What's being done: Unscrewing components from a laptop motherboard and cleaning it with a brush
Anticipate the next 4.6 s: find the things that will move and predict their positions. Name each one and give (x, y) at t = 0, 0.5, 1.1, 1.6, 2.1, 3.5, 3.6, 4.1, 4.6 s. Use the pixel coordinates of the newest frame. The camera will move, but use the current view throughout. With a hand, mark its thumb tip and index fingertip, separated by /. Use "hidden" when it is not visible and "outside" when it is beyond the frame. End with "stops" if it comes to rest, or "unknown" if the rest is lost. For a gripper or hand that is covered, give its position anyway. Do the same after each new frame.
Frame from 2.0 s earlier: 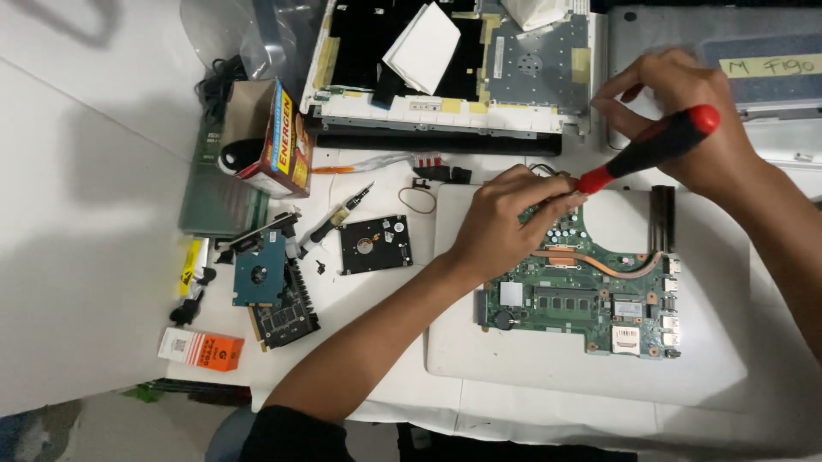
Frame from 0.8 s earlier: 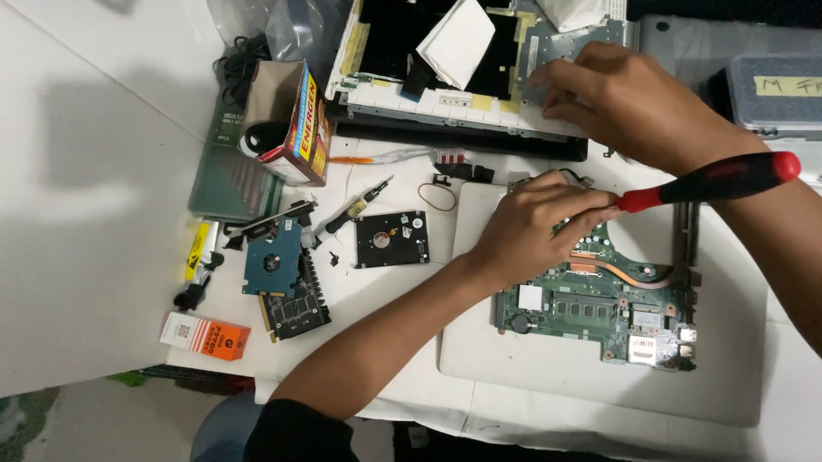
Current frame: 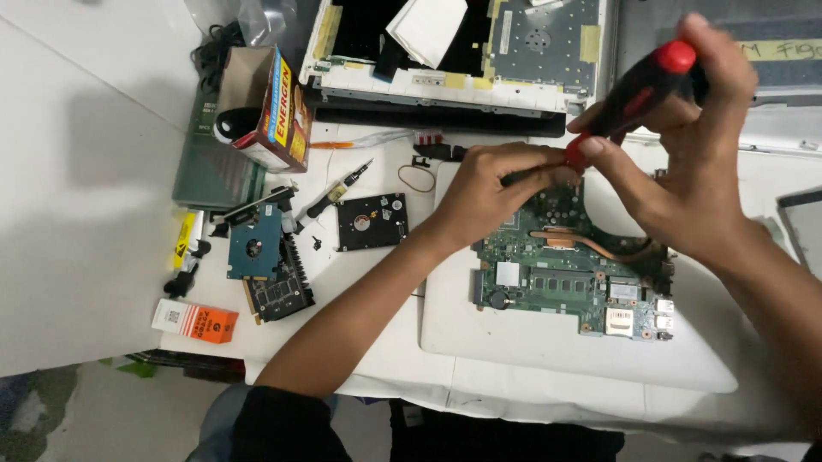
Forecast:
red and black screwdriver: (606, 123) (607, 193) (608, 188) (599, 198) (585, 203) (527, 131) (528, 132) (526, 128) (524, 125)
left hand: (567, 181)/(579, 168) (560, 219)/(576, 210) (560, 221)/(574, 216) (556, 223)/(576, 212) (557, 218)/(563, 219) (565, 189)/(559, 181) (562, 189)/(560, 181) (560, 185)/(558, 183) (561, 182)/(561, 182)
right hand: (583, 141)/(690, 26) (591, 207)/(663, 148) (589, 199)/(659, 142) (623, 199)/(607, 167) (568, 254)/(576, 159) (556, 224)/(562, 216) (557, 227)/(564, 219) stops

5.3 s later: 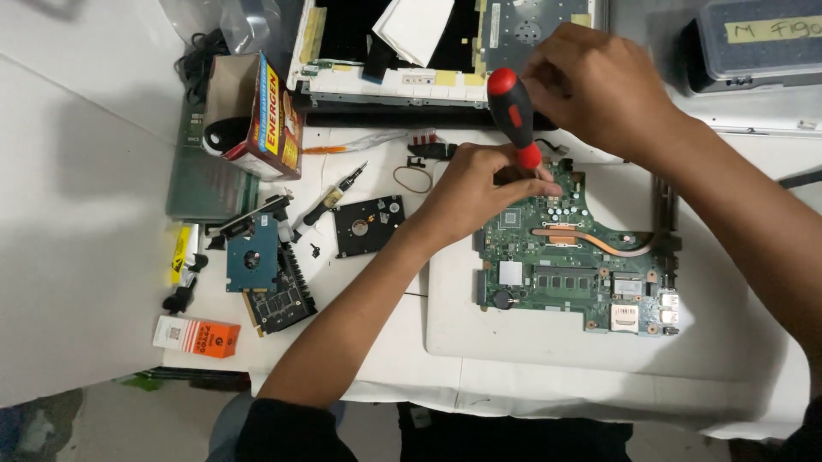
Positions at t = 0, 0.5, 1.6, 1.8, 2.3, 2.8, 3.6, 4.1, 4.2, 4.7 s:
red and black screwdriver: (520, 135) (530, 132) (638, 192) (632, 193) (629, 191) (616, 205) (602, 204) (605, 191) (590, 216) (628, 189)
green laptop motherboard: (575, 261) (575, 261) (586, 232) stops
left hand: (556, 192)/(553, 188) (557, 198)/(556, 189) (558, 231)/(579, 206) (546, 272)/(588, 196) (547, 272)/(586, 195) (550, 258)/(588, 195) (560, 223)/(570, 215) (571, 225)/(583, 218) (574, 231)/(577, 219) (565, 220)/(571, 222)
right hand: (536, 82)/(536, 78) (560, 65)/(554, 63) (647, 204)/(712, 164) (633, 196)/(688, 155) (632, 207)/(680, 149) (635, 210)/(659, 181) (598, 237)/(617, 160) (658, 203)/(604, 183) (582, 270)/(590, 177) (616, 225)/(574, 187)

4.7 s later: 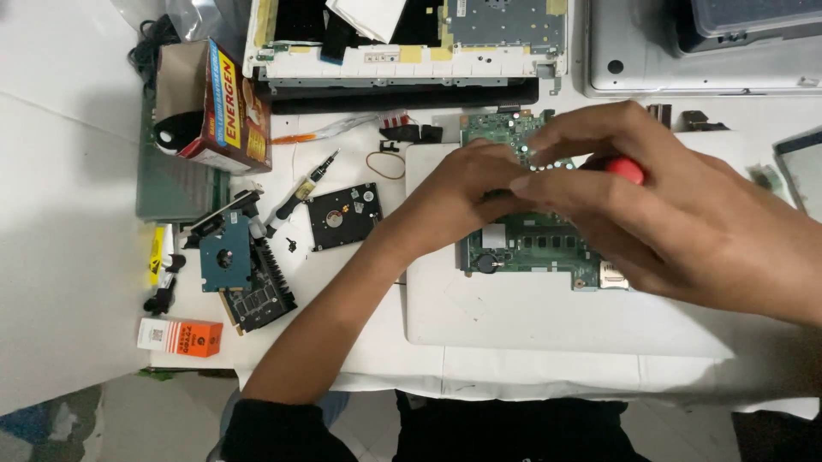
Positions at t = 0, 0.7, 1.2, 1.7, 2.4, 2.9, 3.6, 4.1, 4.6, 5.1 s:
red and black screwdriver: (597, 171) (503, 118) (505, 115) (508, 113) (606, 135) (650, 175) (655, 172) (645, 195) (629, 200) (614, 187)
left hand: (538, 205)/(544, 207) (537, 170)/(534, 157) (536, 172)/(534, 157) (537, 174)/(537, 158) (561, 191)/(577, 174) (568, 208)/(586, 186) (564, 209)/(583, 187) (564, 203)/(590, 184) (575, 209)/(599, 199) (587, 207)/(571, 201)
right hand: (580, 212)/(529, 176) (538, 216)/(536, 201) (538, 209)/(536, 199) (535, 58)/(531, 54) (611, 167)/(698, 78) (644, 178)/(733, 129) (655, 170)/(751, 124) (643, 203)/(722, 167) (612, 236)/(680, 182) (598, 217)/(662, 148)

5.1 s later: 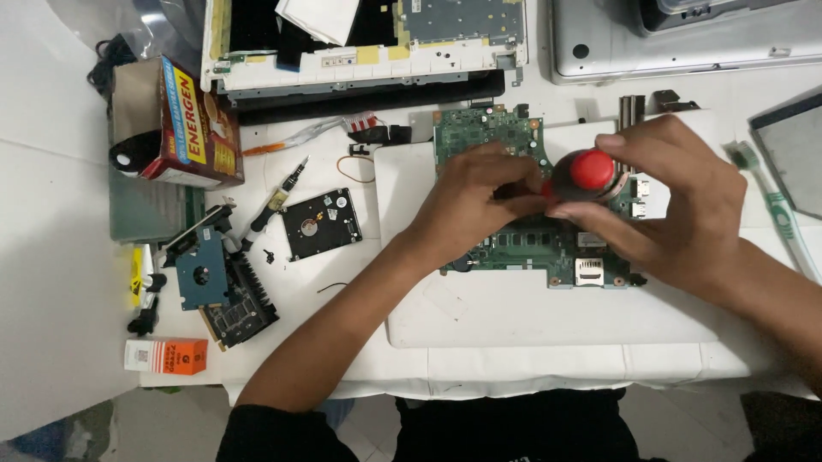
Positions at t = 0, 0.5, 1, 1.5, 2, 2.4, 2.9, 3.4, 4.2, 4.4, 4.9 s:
red and black screwdriver: (572, 181) (576, 188) (588, 180) (551, 170) (576, 148) (494, 95) (487, 93) (457, 71) (425, 64) (525, 100) outside
copper heat pipe with heatsink: (620, 184) (620, 184) (620, 184) (620, 184) (620, 184) (620, 184) (620, 184) (620, 184) (620, 184) (620, 184) (589, 203)
left hand: (550, 202)/(533, 197) (553, 205)/(540, 199) (550, 202)/(556, 186) (528, 191)/(523, 201) (547, 199)/(558, 180) (515, 160)/(526, 145) (510, 159)/(522, 151) (477, 144)/(489, 136) (435, 136)/(455, 113) (491, 169)/(504, 151) (548, 207)/(552, 183)
right hand: (559, 213)/(611, 141) (544, 220)/(571, 162) (559, 211)/(548, 145) (567, 200)/(549, 144) (561, 190)/(573, 140) (554, 200)/(541, 187) (542, 202)/(539, 193) (562, 178)/(556, 159) (482, 40)/(487, 42) (549, 167)/(515, 83) outside

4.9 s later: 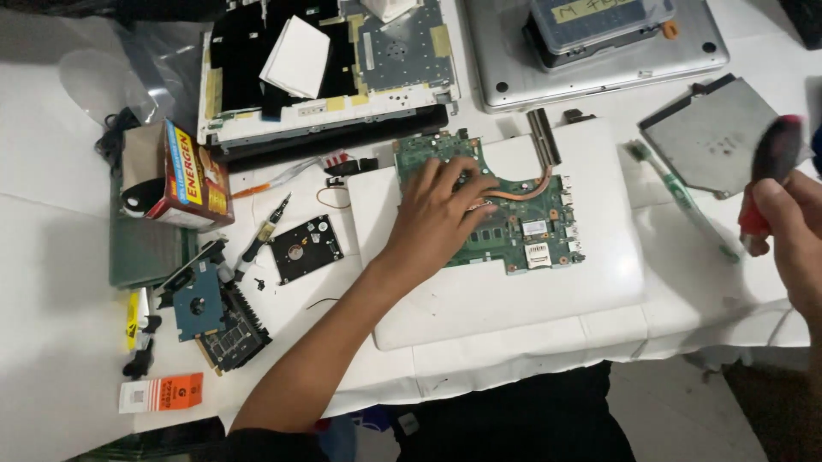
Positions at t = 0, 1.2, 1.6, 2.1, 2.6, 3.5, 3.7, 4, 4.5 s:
red and black screwdriver: (763, 205) (623, 186) stops
copper heat pipe with heatsink: (520, 196) (491, 225) (498, 225) (446, 208) (434, 198) (438, 215) (444, 213) (442, 207) (448, 212)
green and white toothbrush: (678, 193) (701, 172) (568, 162) (493, 166) (483, 194) (516, 142) (486, 205) (504, 178) (491, 192)
left hand: (491, 205)/(490, 185) (458, 242)/(485, 203) (469, 241)/(482, 225) (468, 234)/(445, 194) (434, 223)/(439, 230) (439, 222)/(431, 233) (444, 229)/(432, 229) (444, 222)/(438, 235) (449, 232)/(441, 236)
right hand: (764, 188)/(752, 216) (715, 203)/(723, 212) (563, 190)/(527, 171) (535, 203)/(491, 171) (511, 194)/(488, 190) (541, 136)/(526, 147) (505, 207)/(494, 200) (525, 165)/(515, 177) (513, 190)/(499, 185)

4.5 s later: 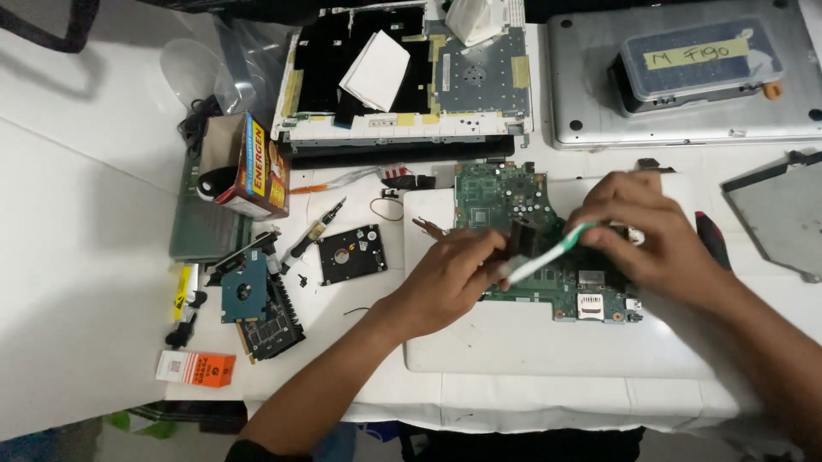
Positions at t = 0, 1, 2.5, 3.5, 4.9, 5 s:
copper heat pipe with heatsink: (514, 249) (509, 231) (505, 244) (515, 253) (478, 219) (479, 223)
green and white toothbrush: (569, 240) (573, 220) (590, 190) (603, 204) (544, 228) (555, 211)
left hand: (513, 270)/(503, 272) (510, 254)/(504, 256) (510, 263)/(496, 240) (519, 281)/(516, 238) (493, 226)/(505, 190) (494, 232)/(500, 196)
right hand: (584, 237)/(569, 229) (588, 214)/(571, 211) (606, 179)/(596, 181) (599, 241)/(567, 203) (566, 242)/(552, 240) (583, 224)/(569, 213)

